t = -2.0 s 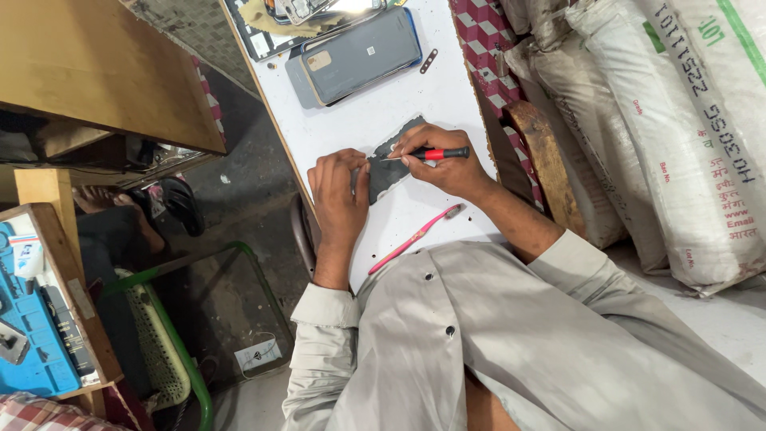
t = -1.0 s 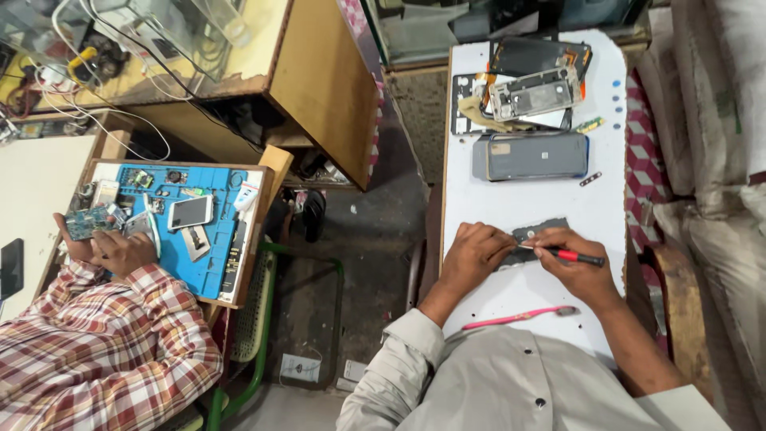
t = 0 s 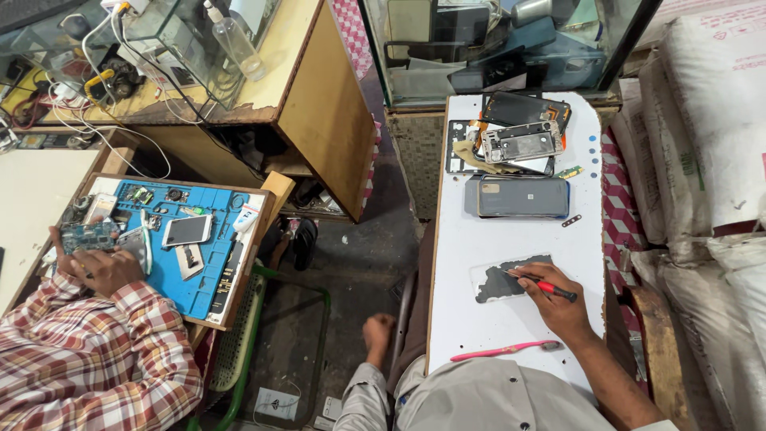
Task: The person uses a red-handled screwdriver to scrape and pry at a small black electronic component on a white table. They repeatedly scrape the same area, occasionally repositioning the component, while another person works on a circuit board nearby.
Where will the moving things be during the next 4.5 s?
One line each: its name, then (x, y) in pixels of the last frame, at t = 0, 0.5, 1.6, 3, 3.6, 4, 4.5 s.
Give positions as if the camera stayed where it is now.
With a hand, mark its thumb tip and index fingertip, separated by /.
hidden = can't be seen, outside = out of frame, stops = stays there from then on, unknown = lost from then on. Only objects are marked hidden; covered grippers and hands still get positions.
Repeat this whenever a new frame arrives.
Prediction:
left hand: (393, 312)/(393, 310) (413, 344)/(408, 349) (410, 346)/(401, 348) (414, 343)/(416, 355) (387, 325)/(395, 338) (394, 341)/(394, 338) (402, 342)/(397, 338)

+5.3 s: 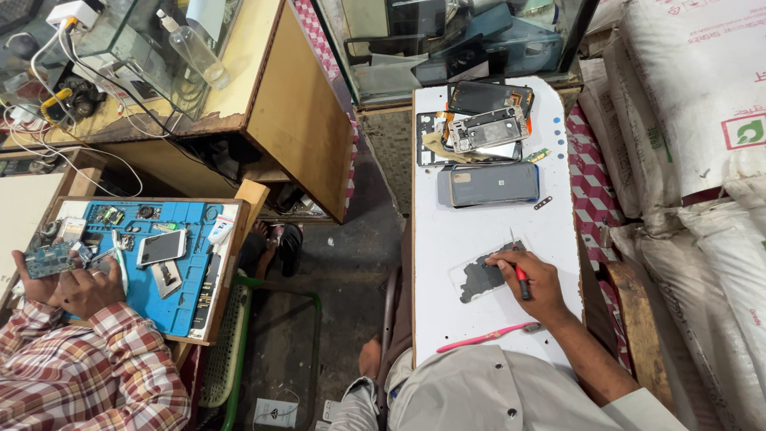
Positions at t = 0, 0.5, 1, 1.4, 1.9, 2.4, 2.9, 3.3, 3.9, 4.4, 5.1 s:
red-handled screwdriver: (521, 273) (523, 272) (527, 268) (527, 269) (525, 268) (544, 272) (518, 284) (528, 281) (525, 282) (526, 278) (531, 278)
clear phone back panel with black coating: (490, 272) (492, 271) (495, 258) stops
left hand: (384, 337)/(385, 336) (353, 305)/(356, 300) (478, 286)/(475, 257) (489, 290)/(484, 262) (488, 290)/(484, 264) (480, 288)/(475, 262) (489, 283)/(476, 256) (487, 284)/(476, 259) stops
right hand: (499, 263)/(493, 258) (501, 262)/(495, 257) (509, 256)/(504, 247) (509, 255)/(505, 245) (507, 255)/(502, 246) (547, 270)/(526, 248) (502, 275)/(505, 262) (507, 273)/(509, 262) (506, 271)/(507, 259) stops

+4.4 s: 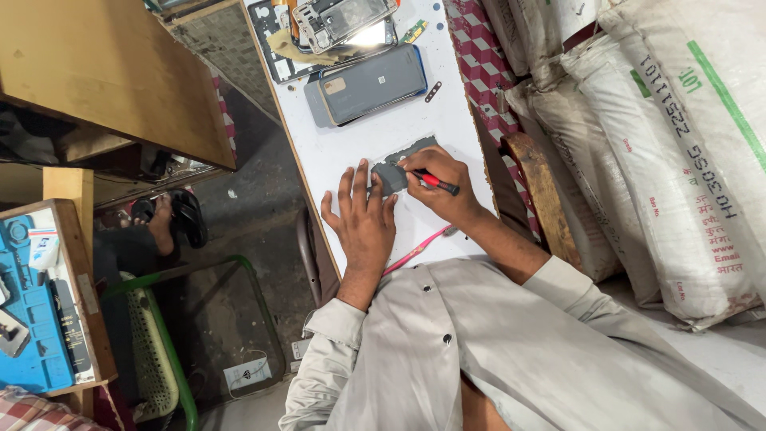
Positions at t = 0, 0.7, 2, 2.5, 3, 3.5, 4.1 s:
left hand: (394, 199)/(379, 180) (394, 199)/(379, 181) (394, 198)/(379, 183) (394, 197)/(378, 184) (395, 197)/(379, 180) (400, 188)/(388, 170) (347, 180)/(342, 185)

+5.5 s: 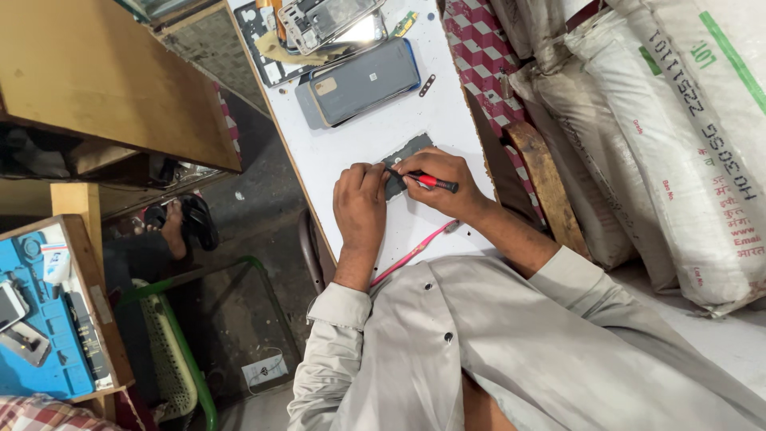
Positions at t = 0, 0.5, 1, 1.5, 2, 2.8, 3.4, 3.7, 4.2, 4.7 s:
red-handled screwdriver: (427, 181) (429, 177) (438, 175) (447, 168) (439, 178) (428, 191) (430, 184) (434, 183) (431, 188) (427, 190)
left hand: (387, 173)/(382, 165) (387, 174)/(383, 163) (388, 178)/(384, 166) (390, 174)/(385, 170) (334, 196)/(337, 202) (321, 291)/(320, 295) (346, 279)/(343, 288) (342, 276)/(340, 287) (271, 236)/(269, 237) (309, 155)/(320, 159)
right hand: (406, 179)/(402, 168) (407, 181)/(402, 169) (414, 177)/(409, 168) (422, 170)/(416, 163) (413, 178)/(406, 168) stops

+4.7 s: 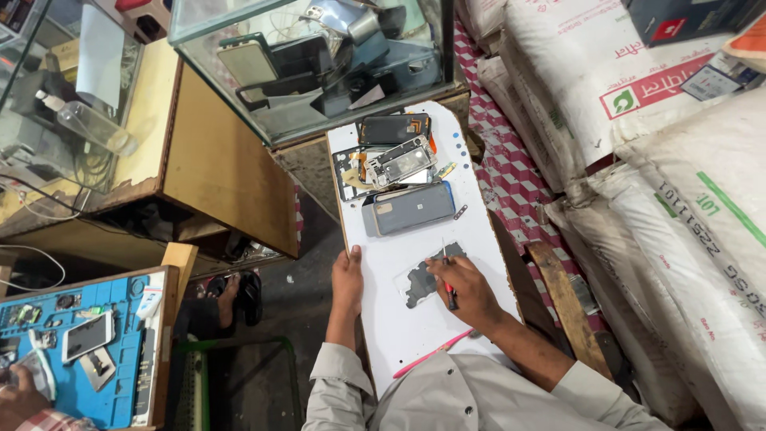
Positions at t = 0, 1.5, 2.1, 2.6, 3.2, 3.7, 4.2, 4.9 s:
red-handled screwdriver: (449, 286) (448, 277) (450, 277) (456, 271) (455, 273) (454, 275) (461, 275) (453, 279)
left hand: (357, 245)/(365, 249) (354, 240)/(366, 247) (356, 243)/(345, 240) (431, 302)/(420, 284) (425, 300)/(421, 283) (423, 299)/(417, 281) (420, 297)/(407, 274) (418, 294)/(405, 271)
right hand: (439, 277)/(430, 265) (436, 271)/(427, 260) (438, 270)/(428, 259) (438, 261)/(430, 254) (437, 264)/(428, 257) (437, 266)/(427, 258) (460, 267)/(440, 256) (436, 272)/(437, 256)

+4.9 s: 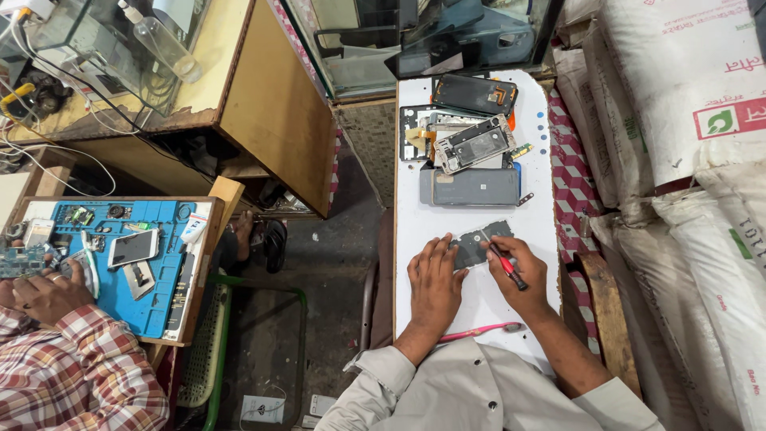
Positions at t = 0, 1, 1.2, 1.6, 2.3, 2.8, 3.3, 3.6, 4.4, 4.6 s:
left hand: (464, 273)/(455, 247) (468, 276)/(462, 250) (469, 278)/(469, 258) stops
right hand: (490, 254)/(493, 238) (493, 265)/(495, 258) (492, 264)/(495, 257) (495, 264)/(496, 256) (487, 263)/(487, 253) stops

